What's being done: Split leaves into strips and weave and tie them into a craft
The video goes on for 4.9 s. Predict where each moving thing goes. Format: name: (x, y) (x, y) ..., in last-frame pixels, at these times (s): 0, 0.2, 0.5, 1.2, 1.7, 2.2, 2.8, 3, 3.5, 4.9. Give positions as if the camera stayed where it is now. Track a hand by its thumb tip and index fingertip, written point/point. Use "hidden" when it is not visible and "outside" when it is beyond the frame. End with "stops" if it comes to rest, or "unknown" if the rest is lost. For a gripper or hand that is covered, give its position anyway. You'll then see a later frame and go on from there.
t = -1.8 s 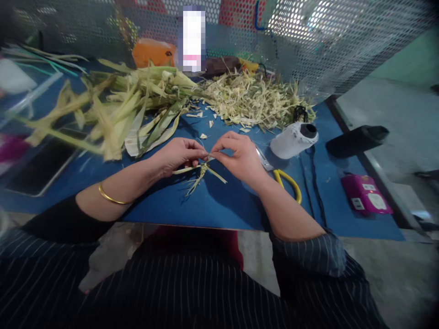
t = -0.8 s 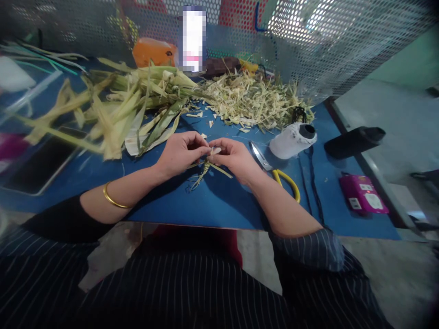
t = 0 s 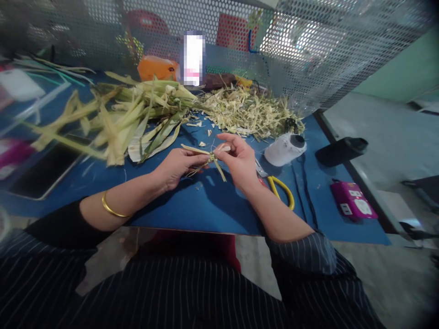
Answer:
woven corn husk craft: (212, 157) (211, 157) (209, 157) (207, 164) (207, 167) (210, 170) (205, 152) (202, 153) (208, 162) (206, 153)
left hand: (214, 157)/(212, 157) (213, 162)/(212, 157) (215, 158)/(213, 157) (214, 167)/(217, 166) (216, 169)/(216, 172) (216, 172)/(218, 171) (208, 150)/(207, 149) (205, 152)/(205, 151) (212, 167)/(213, 167) (212, 151)/(210, 150)
right hand: (215, 150)/(218, 137) (213, 152)/(216, 140) (213, 151)/(215, 142) (207, 159)/(208, 158) (212, 151)/(217, 153) (215, 153)/(215, 149) (210, 154)/(217, 149) (210, 156)/(218, 152) (215, 152)/(223, 145) (209, 158)/(218, 155)

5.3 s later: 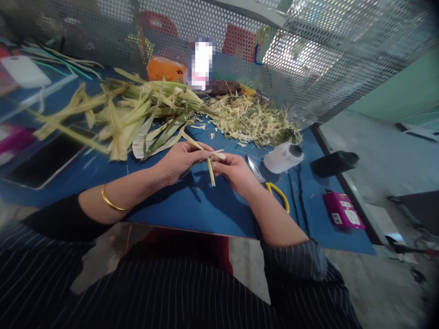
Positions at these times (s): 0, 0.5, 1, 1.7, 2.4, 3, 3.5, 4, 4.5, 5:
woven corn husk craft: (210, 157) (208, 153) (205, 160) (209, 158) (209, 168) (208, 158) (204, 160) (208, 162) (210, 162) (211, 160)
left hand: (213, 154)/(213, 153) (211, 150)/(209, 150) (212, 161)/(212, 162) (214, 156)/(212, 156) (213, 172)/(212, 166) (212, 157)/(211, 157) (209, 163)/(210, 163) (216, 167)/(211, 165) (217, 165)/(213, 166) (217, 157)/(215, 159)
right hand: (210, 166)/(208, 162) (219, 156)/(220, 162) (215, 159)/(213, 162) (212, 159)/(214, 162) (216, 162)/(217, 166) (214, 158)/(218, 165) (214, 160)/(209, 164) (216, 159)/(216, 164) (212, 159)/(215, 164) (215, 163)/(214, 163)

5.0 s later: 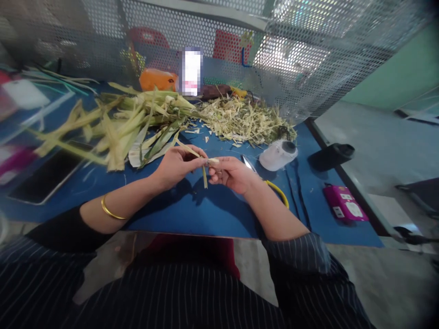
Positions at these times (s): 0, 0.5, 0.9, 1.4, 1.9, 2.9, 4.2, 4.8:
woven corn husk craft: (204, 163) (201, 160) (205, 161) (200, 156) (192, 154) (194, 153) (204, 169) (206, 166)
scissors with red and yellow handles: (261, 180) (261, 180) (261, 180) (255, 178) (258, 179) (215, 176) (230, 184) (235, 181)
left hand: (209, 160)/(208, 161) (206, 158)/(204, 159) (210, 163)/(206, 162) (205, 157)/(202, 160) (198, 150)/(199, 155) (198, 150)/(200, 152) (206, 169)/(212, 175) (209, 164)/(213, 169)
right hand: (209, 165)/(208, 166) (209, 154)/(210, 156) (210, 156)/(211, 163) (251, 177)/(255, 174) (265, 196)/(265, 176) (211, 191)/(215, 173) (227, 202)/(225, 181) (231, 197)/(231, 179)

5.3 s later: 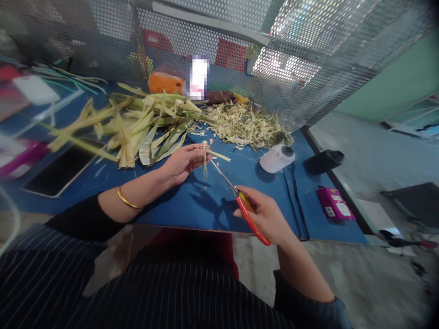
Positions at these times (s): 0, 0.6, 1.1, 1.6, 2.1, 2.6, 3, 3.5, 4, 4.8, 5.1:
woven corn husk craft: (206, 154) (207, 156) (208, 153) (212, 157) (213, 163) (212, 161) (212, 162) (212, 164) (214, 166) (218, 160) (215, 161)
scissors with red and yellow handles: (237, 192) (232, 185) (238, 182) (226, 184) (226, 184) (228, 184) (246, 177) (237, 180) (239, 178) (224, 179) (224, 179)
left hand: (207, 152)/(208, 147) (210, 154)/(210, 151) (209, 155)/(210, 147) (214, 158)/(211, 152) (216, 163)/(217, 164) (215, 162)/(215, 164) (214, 162)/(214, 166) (213, 169)/(217, 170) (216, 167)/(216, 170) (216, 163)/(215, 159) (217, 165)/(216, 166)
right hand: (233, 210)/(233, 190) (228, 198)/(229, 183) (237, 193)/(242, 180) (229, 171)/(229, 164) (215, 167)/(218, 164) (246, 205)/(237, 183) (245, 196)/(246, 174) (235, 199)/(236, 177) (240, 192)/(237, 177) (221, 162)/(222, 159) (216, 160)/(219, 162)

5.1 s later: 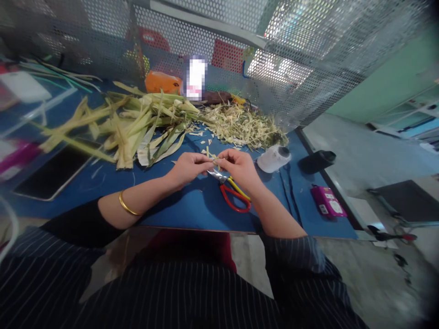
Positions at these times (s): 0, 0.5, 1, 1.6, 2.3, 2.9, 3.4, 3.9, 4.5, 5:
scissors with red and yellow handles: (224, 180) (224, 180) (224, 180) (223, 179) (231, 146) (235, 165) (238, 173) (252, 164) (272, 151) (267, 166)
small husk trimmings: hidden hidden (208, 151) (208, 151) (214, 153) (214, 158) (219, 151) (220, 148) hidden hidden
left hand: (216, 166)/(215, 166) (215, 165)/(212, 170) (208, 151)/(202, 140) (192, 135)/(191, 129) (183, 127)/(187, 124) (190, 134)/(193, 131) (191, 137)/(194, 134) (195, 143)/(198, 142) (238, 173)/(246, 160) (225, 136)/(234, 131)
right hand: (215, 160)/(218, 163) (216, 161)/(218, 165) (257, 114)/(255, 124) (243, 195)/(234, 175) (237, 156)/(235, 153) (249, 175)/(240, 169) (251, 184)/(241, 172) unknown

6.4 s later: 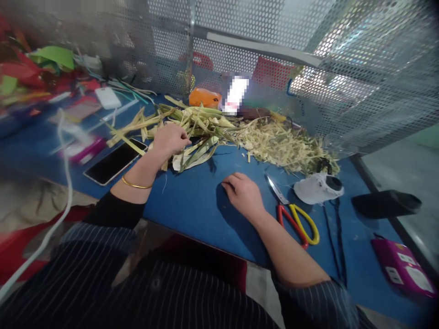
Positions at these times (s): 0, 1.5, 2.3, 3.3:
left hand: (189, 142)/(186, 143) (224, 163)/(219, 161) (228, 159)/(224, 158) (226, 159)/(217, 160)
right hand: (224, 183)/(222, 185) (231, 172)/(226, 173) (236, 174)/(237, 183) (237, 174)/(240, 185)

